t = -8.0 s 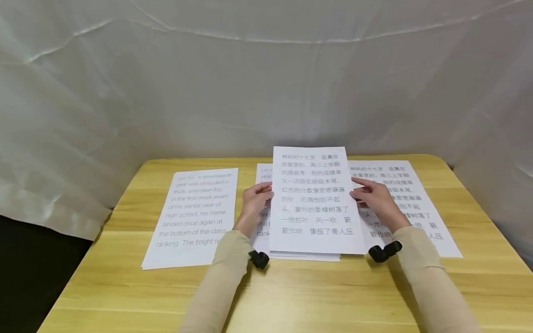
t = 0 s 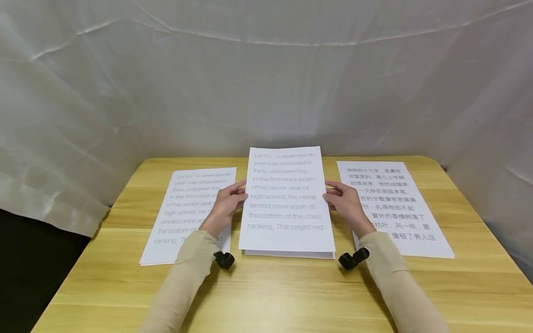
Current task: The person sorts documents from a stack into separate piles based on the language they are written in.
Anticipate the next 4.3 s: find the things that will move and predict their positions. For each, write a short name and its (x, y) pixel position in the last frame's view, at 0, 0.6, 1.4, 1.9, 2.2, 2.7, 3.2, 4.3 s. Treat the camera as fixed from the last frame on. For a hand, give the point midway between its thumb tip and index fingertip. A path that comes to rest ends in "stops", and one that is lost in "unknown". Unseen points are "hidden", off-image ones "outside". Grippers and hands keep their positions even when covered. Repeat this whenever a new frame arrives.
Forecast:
white sheet with English text: (286, 197) (246, 194) (200, 205) (194, 209) stops
left hand: (248, 188) (212, 186) (168, 197) (162, 202) (162, 203) (159, 204) (159, 197) (252, 191)
right hand: (325, 188) (286, 188) (241, 196) (235, 199) (235, 199) (237, 209) (234, 204) (309, 187)

